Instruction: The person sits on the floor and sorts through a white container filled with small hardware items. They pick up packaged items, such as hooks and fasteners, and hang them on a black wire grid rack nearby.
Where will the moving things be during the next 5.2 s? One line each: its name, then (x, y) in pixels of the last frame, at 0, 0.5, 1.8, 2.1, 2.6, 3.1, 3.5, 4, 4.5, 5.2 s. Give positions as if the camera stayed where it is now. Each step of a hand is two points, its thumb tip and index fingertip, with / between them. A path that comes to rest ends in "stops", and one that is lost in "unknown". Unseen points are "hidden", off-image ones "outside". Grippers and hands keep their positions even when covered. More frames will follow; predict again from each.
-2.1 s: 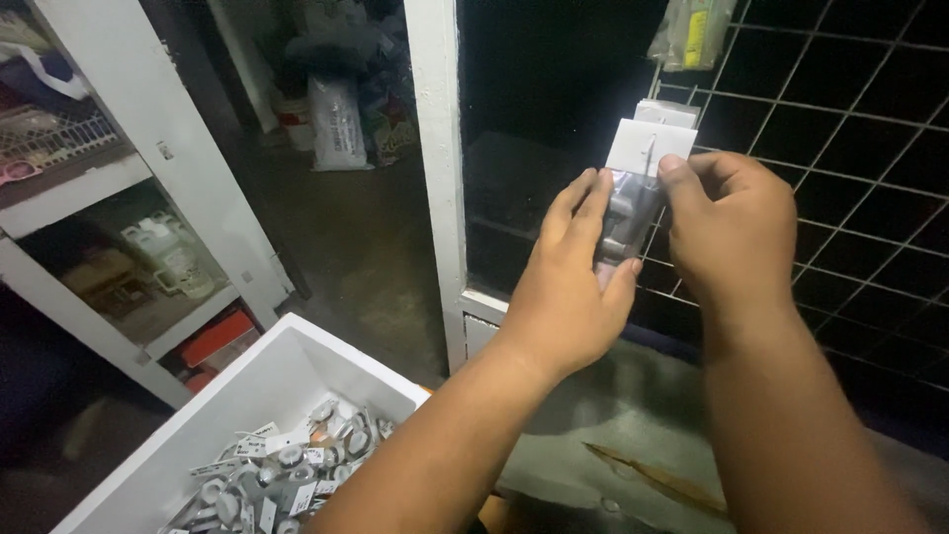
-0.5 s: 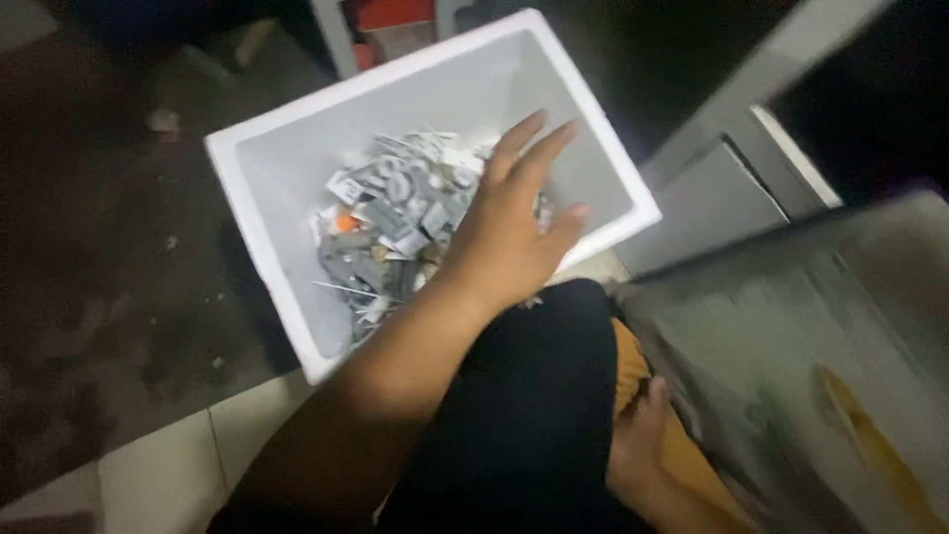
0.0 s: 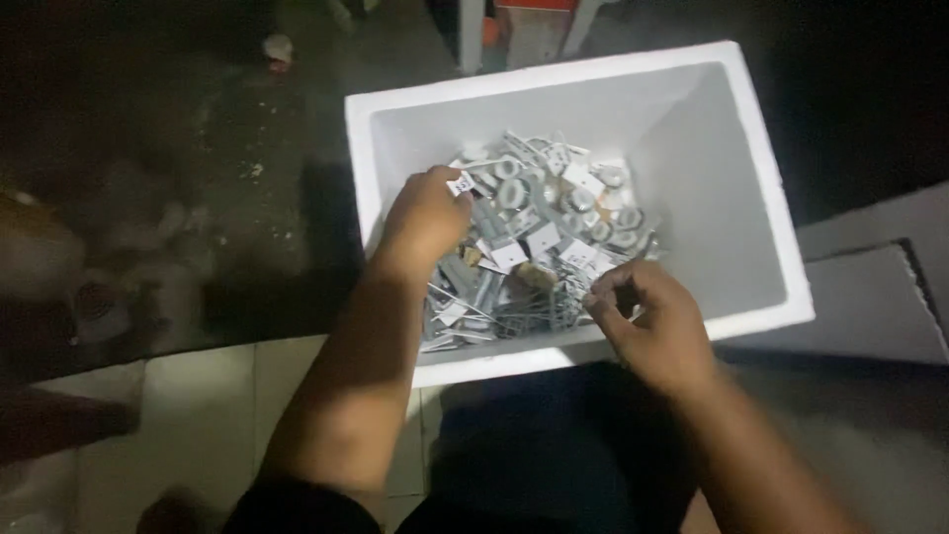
clear packet of grey fittings with white header card: hidden hidden hidden hidden hidden (516, 200) (569, 216) (586, 241) (710, 280) outside
left hand: (465, 200)/(460, 182) (444, 231)/(440, 231) (518, 253)/(476, 213) (503, 236)/(483, 209) (453, 231)/(424, 230) (518, 200)/(520, 194) (569, 204)/(565, 188) (596, 211)/(597, 212) (729, 250)/(747, 251) outside
right hand: (596, 308)/(599, 297) (578, 306)/(580, 298) (565, 247)/(563, 231) (568, 258)/(569, 249) (545, 245)/(547, 229) (566, 226)/(575, 209) (584, 216)/(583, 214) (610, 249)/(625, 224) (725, 289)/(749, 255) outside

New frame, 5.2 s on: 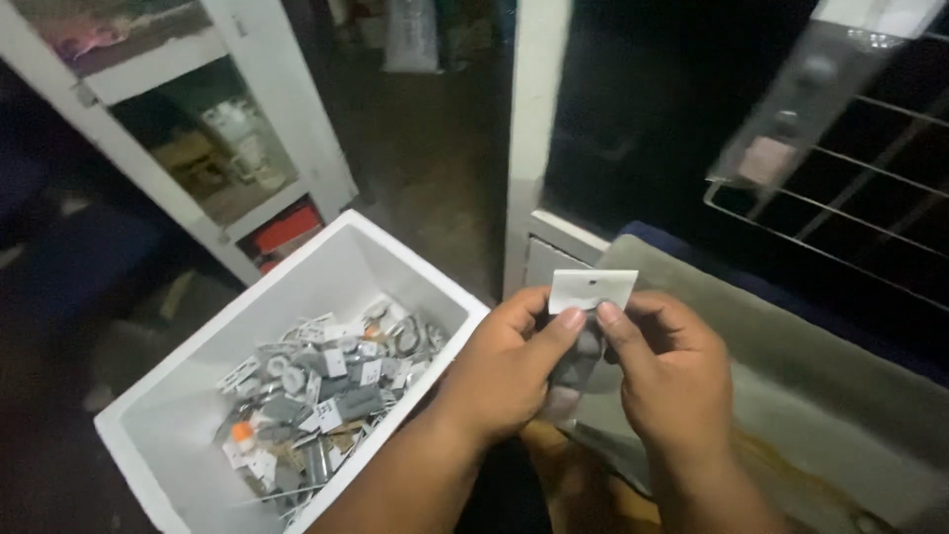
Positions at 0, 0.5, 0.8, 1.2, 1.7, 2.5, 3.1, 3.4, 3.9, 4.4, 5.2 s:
white foam box: (297, 393) (297, 393) (297, 393) (297, 393) (297, 393) (297, 393) (297, 393) (297, 393) (319, 378) (382, 396) (412, 388)
clear packet of grey fittings with white header card: (581, 338) (771, 289) (833, 179) (836, 84) (817, 73) (831, 75) (815, 107) (815, 107) (815, 107) (815, 107) hidden
left hand: (574, 310)/(587, 296) (779, 250)/(789, 256) (841, 172)/(794, 45) (830, 65)/outside (832, 92)/outside (817, 169)/(809, 32) (735, 339)/(741, 256) (530, 345)/(511, 317) (396, 411)/(387, 393) (494, 457)/(483, 439) (339, 399)/(340, 387)
right hand: (605, 308)/(602, 308) (813, 269)/(804, 281) (874, 150)/(858, 192) (907, 30)/(857, 88) (867, 21)/(852, 60) (883, 46)/(907, 52) (769, 293)/(780, 262) (762, 355)/(774, 315) (824, 382)/(844, 343) (611, 376)/(614, 336) (395, 391)/(401, 367)

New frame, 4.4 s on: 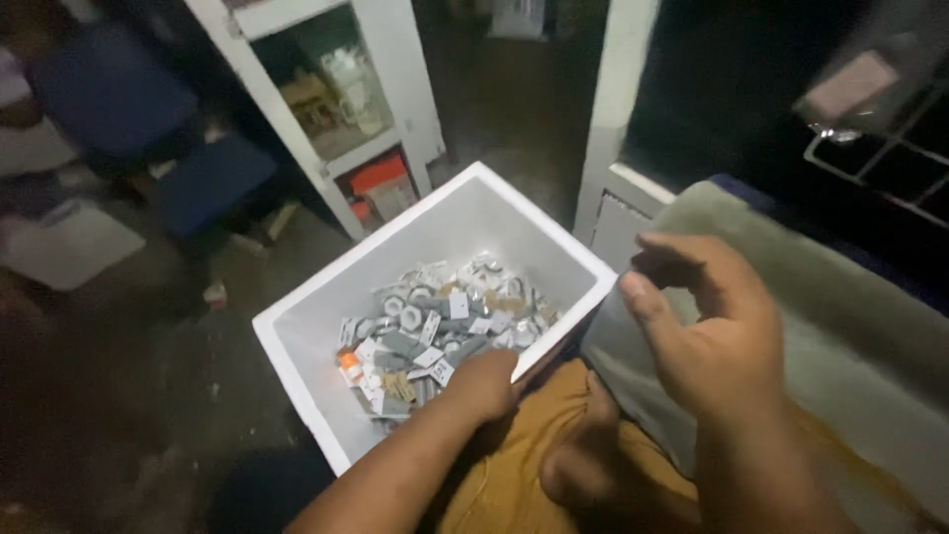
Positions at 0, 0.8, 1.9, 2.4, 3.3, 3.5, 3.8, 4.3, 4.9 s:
clear packet of grey fittings with white header card: hidden hidden hidden hidden (395, 340) (392, 332) (398, 325) (435, 321) (395, 331)
clear packet of grey fittings with white header card: hidden hidden hidden hidden hidden hidden (416, 352) (413, 342) (434, 323)
left hand: (521, 390)/(515, 375) (393, 305)/(396, 298) (367, 307)/(379, 311) (373, 311)/(382, 317) (386, 309)/(391, 315) (383, 305)/(385, 313) (382, 303)/(381, 307) (379, 309)/(380, 311) (397, 331)/(388, 301)
right hand: (631, 284)/(642, 250) (440, 305)/(450, 287) (403, 424)/(405, 420) (393, 425)/(397, 422) (402, 319)/(413, 311) (402, 321)/(409, 312) (403, 311)/(409, 299) (436, 298)/(441, 295) (403, 307)/(405, 297)

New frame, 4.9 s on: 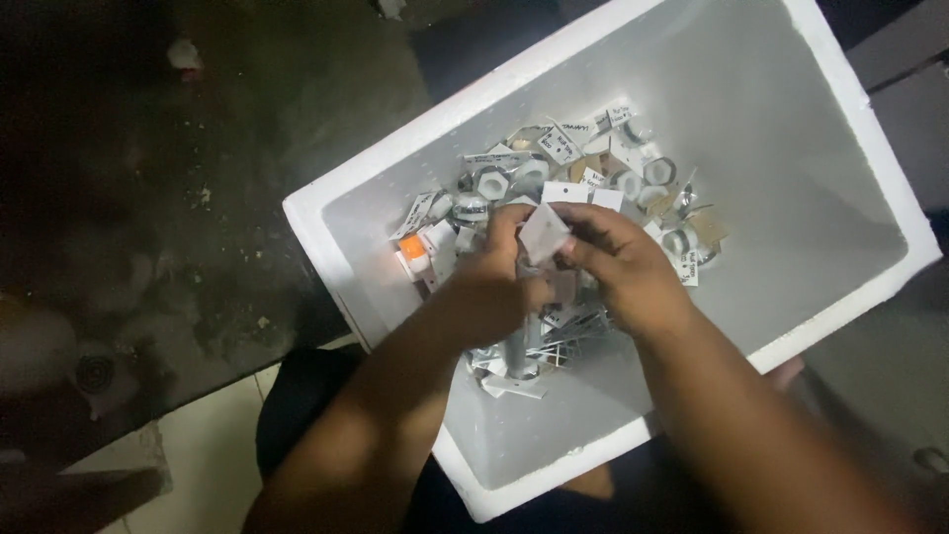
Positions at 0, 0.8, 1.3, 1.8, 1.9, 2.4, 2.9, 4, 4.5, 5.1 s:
clear packet of grey fittings with white header card: (540, 274) (573, 263) (610, 265) (752, 316) (823, 342) outside hidden hidden hidden hidden
left hand: (561, 293)/(526, 210) (577, 294)/(563, 263) (587, 343)/(574, 284) (720, 422)/(710, 310) (814, 427)/(779, 323) unknown
right hand: (562, 237)/(552, 206) (605, 202)/(608, 208) (653, 205)/(665, 215) (846, 255)/(850, 262) (934, 280)/(938, 287) outside unknown

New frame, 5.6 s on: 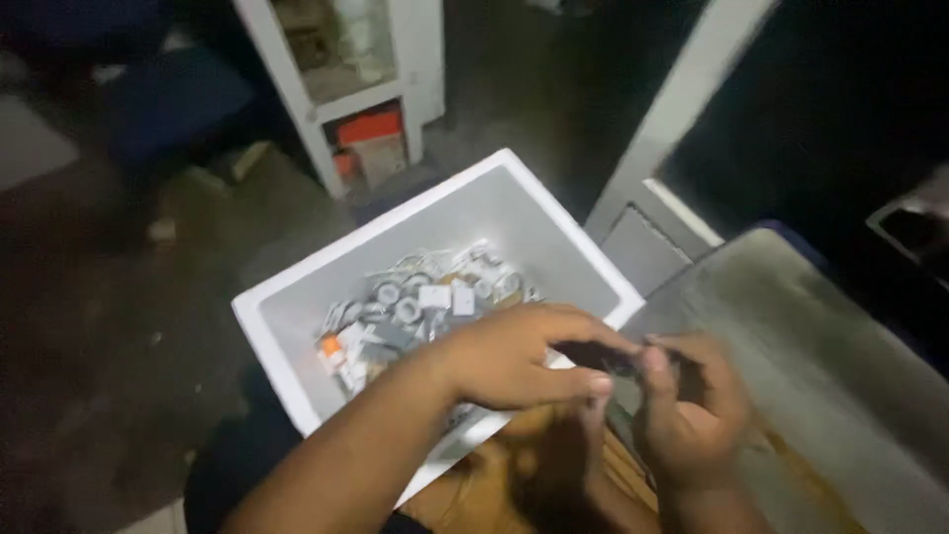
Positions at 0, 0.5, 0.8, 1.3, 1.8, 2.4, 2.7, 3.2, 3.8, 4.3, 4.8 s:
clear packet of grey fittings with white header card: (434, 314) (434, 314) (438, 314) (441, 321) (463, 334) (483, 335) (484, 337) (491, 339) (499, 316) (547, 339) (630, 352)
left hand: (607, 384)/(637, 350) (438, 329)/(442, 320) (434, 339)/(430, 323) (439, 351)/(441, 337) (444, 355)/(439, 349) (467, 345)/(459, 332) unknown
right hand: (660, 354)/(653, 348) (467, 339)/(464, 329) (474, 341)/(468, 331) (473, 345)/(474, 332) (465, 347)/(472, 325) (474, 333)/(484, 293) (474, 332)/(485, 292) (479, 333)/(491, 294) (501, 340)/(499, 290) (535, 365)/(555, 298) (678, 388)/(717, 315)

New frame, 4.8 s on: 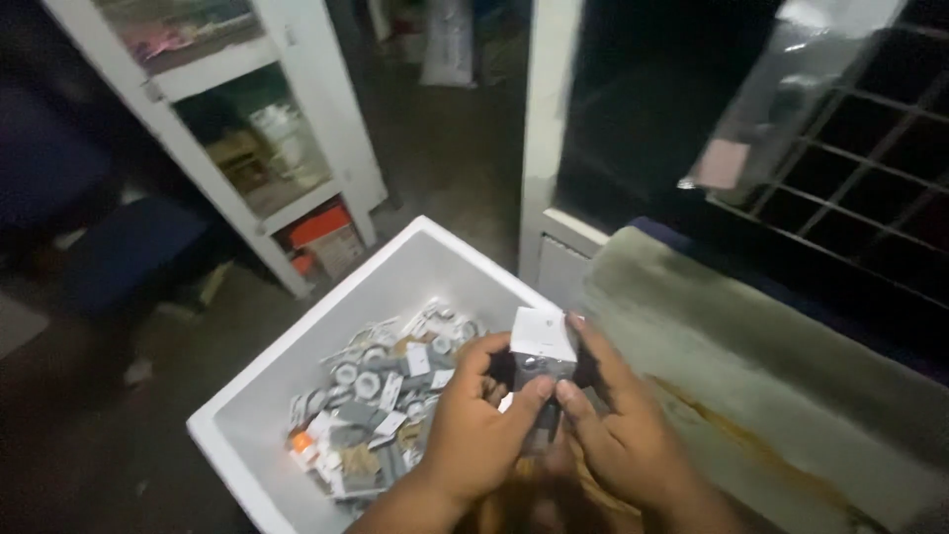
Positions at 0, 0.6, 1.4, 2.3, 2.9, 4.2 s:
clear packet of grey fittings with white header card: (541, 371) (628, 369) (672, 403) (769, 125) (775, 70) (768, 85)
left hand: (539, 381)/(518, 341) (629, 382)/(609, 339) (659, 441)/(659, 368) (760, 242)/(751, 84) (749, 190)/(735, 37) (716, 277)/(715, 202)
right hand: (562, 390)/(582, 318) (637, 422)/(639, 413) (710, 393)/(710, 400) (798, 85)/(773, 108) outside/(792, 79) (789, 171)/(807, 173)

